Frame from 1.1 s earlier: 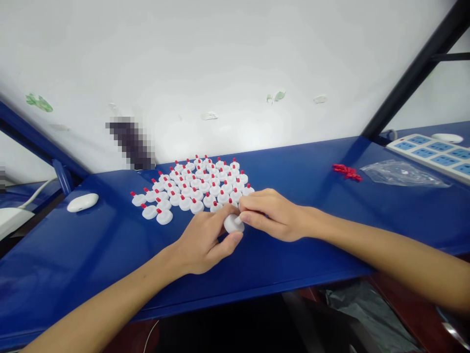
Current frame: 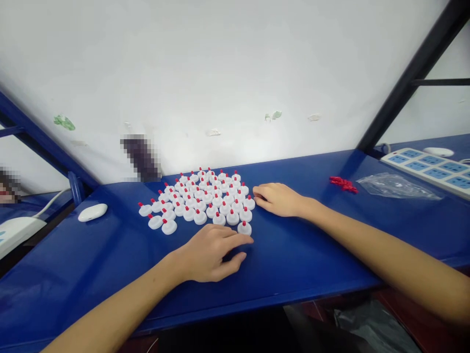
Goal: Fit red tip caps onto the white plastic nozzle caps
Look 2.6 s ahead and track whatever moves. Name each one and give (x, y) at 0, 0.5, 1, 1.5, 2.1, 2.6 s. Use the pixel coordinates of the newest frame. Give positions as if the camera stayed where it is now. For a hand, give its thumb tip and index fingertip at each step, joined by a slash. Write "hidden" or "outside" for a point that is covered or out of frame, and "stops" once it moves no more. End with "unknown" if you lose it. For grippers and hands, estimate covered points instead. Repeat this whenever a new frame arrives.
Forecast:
left hand: (242, 252)/(252, 244) (200, 207)/(204, 209) (137, 178)/(148, 183) (150, 184)/(155, 188) (138, 184)/(145, 184) (138, 246)/(150, 223)
right hand: (256, 199)/(261, 203) (255, 197)/(260, 201) (257, 195)/(258, 196) (257, 189)/(256, 177) stops

